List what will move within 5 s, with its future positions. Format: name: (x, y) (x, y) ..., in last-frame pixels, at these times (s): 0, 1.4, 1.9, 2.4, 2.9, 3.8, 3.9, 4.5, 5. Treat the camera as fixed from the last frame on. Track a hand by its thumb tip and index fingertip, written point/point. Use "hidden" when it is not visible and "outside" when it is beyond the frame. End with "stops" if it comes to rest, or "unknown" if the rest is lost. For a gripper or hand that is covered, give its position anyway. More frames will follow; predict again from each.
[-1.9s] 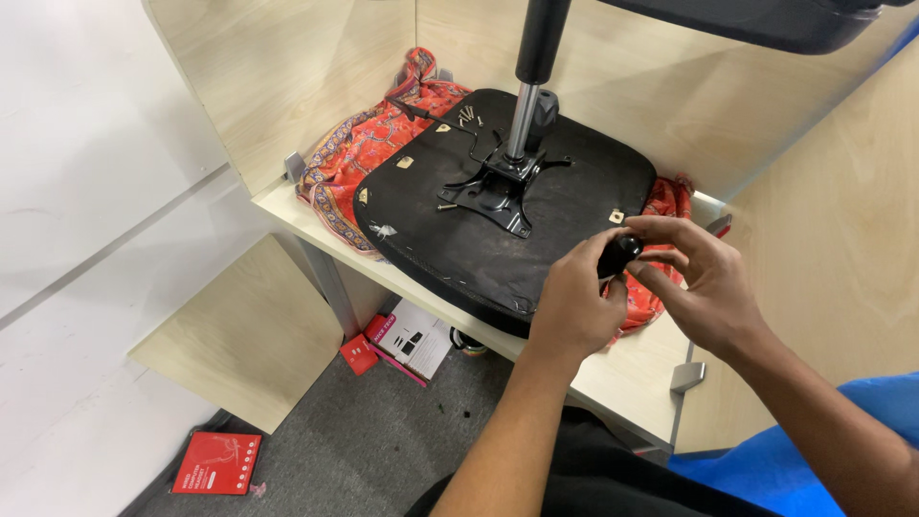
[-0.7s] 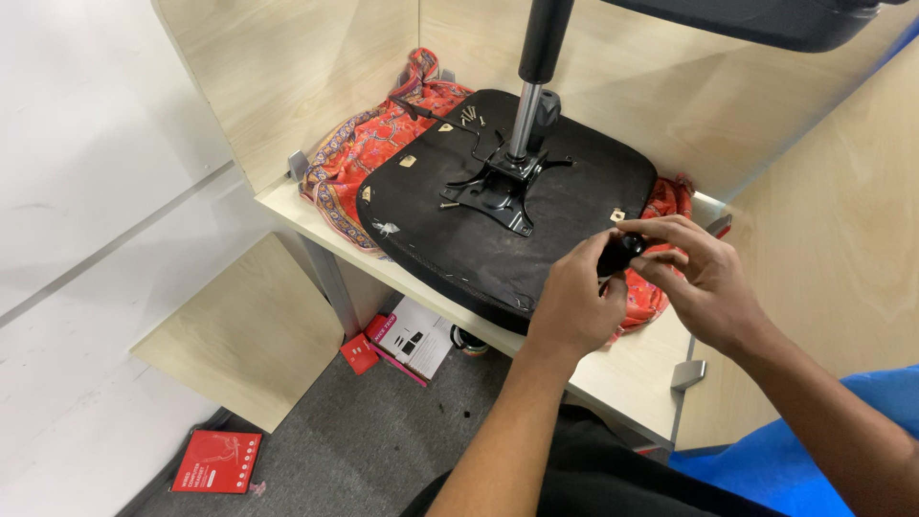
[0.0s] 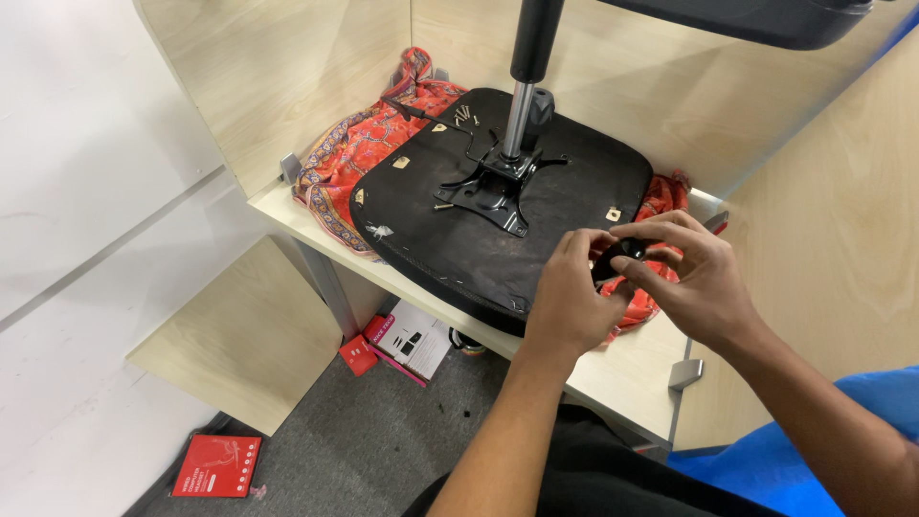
right hand: (619, 265)/(613, 234) (626, 266)/(620, 228) (615, 276)/(616, 242) (622, 269)/(621, 231) (636, 260)/(622, 228) (620, 272)/(618, 233) (614, 279)/(617, 250) (626, 265)/(621, 224) (626, 261)/(627, 218)

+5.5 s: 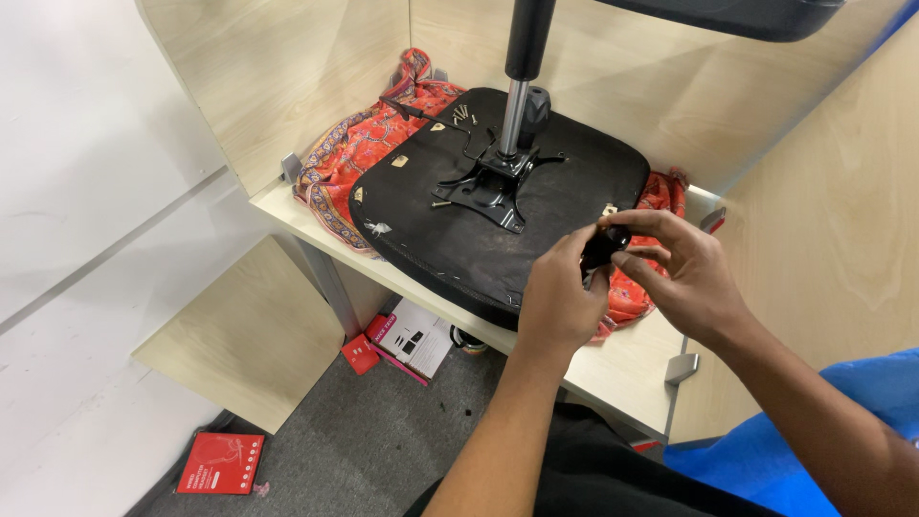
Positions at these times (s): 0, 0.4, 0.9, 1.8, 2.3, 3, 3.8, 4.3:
left hand: (609, 266)/(600, 224) (608, 264)/(598, 224) (609, 274)/(598, 241) (618, 275)/(595, 242) (622, 273)/(604, 232) (618, 276)/(596, 246) stops

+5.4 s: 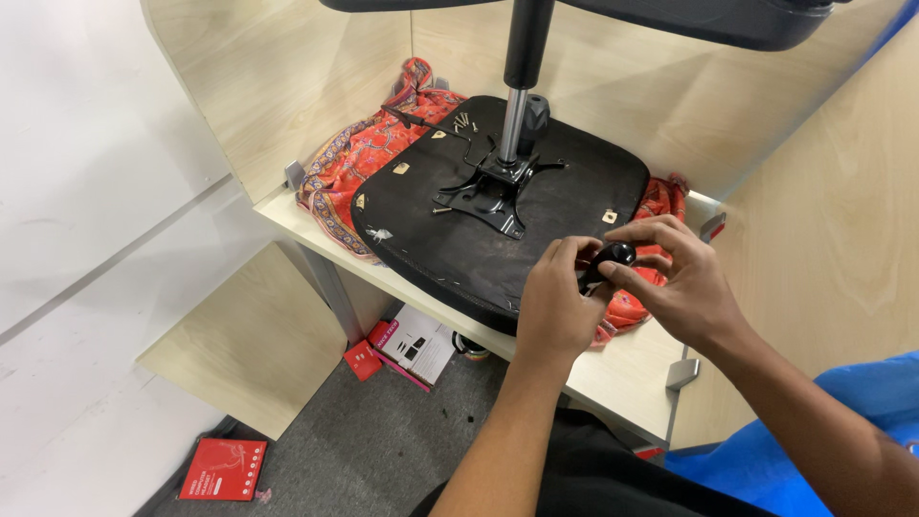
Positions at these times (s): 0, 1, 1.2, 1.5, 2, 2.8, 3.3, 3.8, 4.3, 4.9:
right hand: (610, 269)/(611, 240) (609, 273)/(607, 241) (624, 261)/(615, 226) (612, 267)/(608, 233) (624, 259)/(614, 227) (619, 264)/(613, 234) (625, 263)/(620, 224) (615, 270)/(614, 236) (612, 269)/(617, 235) (621, 262)/(617, 222)

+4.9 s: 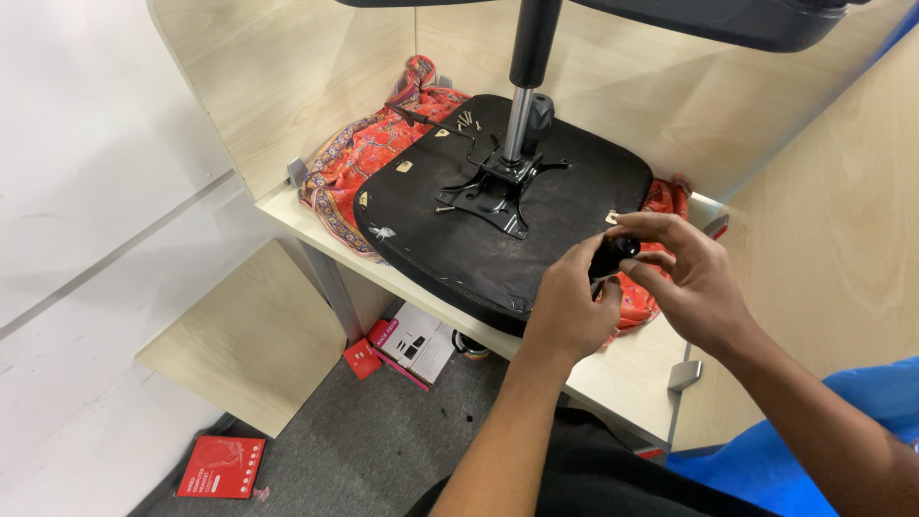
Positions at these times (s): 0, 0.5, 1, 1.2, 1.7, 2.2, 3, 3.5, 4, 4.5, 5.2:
right hand: (624, 264)/(620, 225) (628, 265)/(616, 231) (619, 274)/(618, 234) (618, 269)/(621, 227) (626, 263)/(622, 228) (632, 264)/(621, 226) (614, 281)/(618, 242) (621, 273)/(622, 233) stops

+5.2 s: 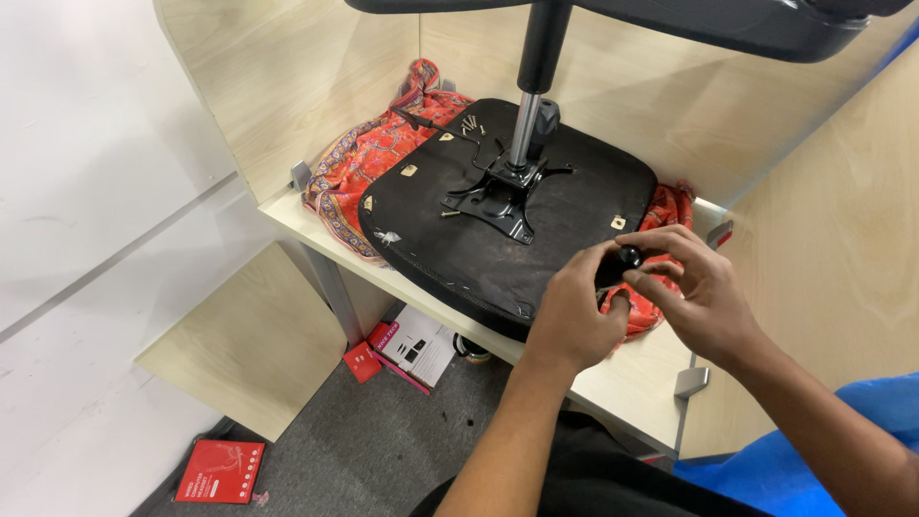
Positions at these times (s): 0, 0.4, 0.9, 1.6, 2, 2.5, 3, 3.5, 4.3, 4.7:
small glossy black plastic knob part: (617, 264) (624, 270) (625, 279) (629, 280) (613, 273) (627, 274) (621, 278) (622, 272) (630, 263) (631, 266)
left hand: (623, 287)/(614, 243) (630, 293)/(612, 253) (634, 298)/(613, 268) (642, 301)/(621, 269) (627, 291)/(604, 267) (631, 295)/(610, 266) (632, 296)/(605, 265) (633, 292)/(616, 261) (643, 287)/(630, 241) (643, 288)/(628, 250)
right hand: (630, 278)/(623, 244) (629, 282)/(629, 245) (625, 291)/(630, 258) (620, 296)/(628, 255) (621, 296)/(625, 253) (623, 291)/(625, 255) (620, 293)/(621, 260) (625, 286)/(625, 253) (638, 278)/(634, 245) (641, 280)/(636, 243)

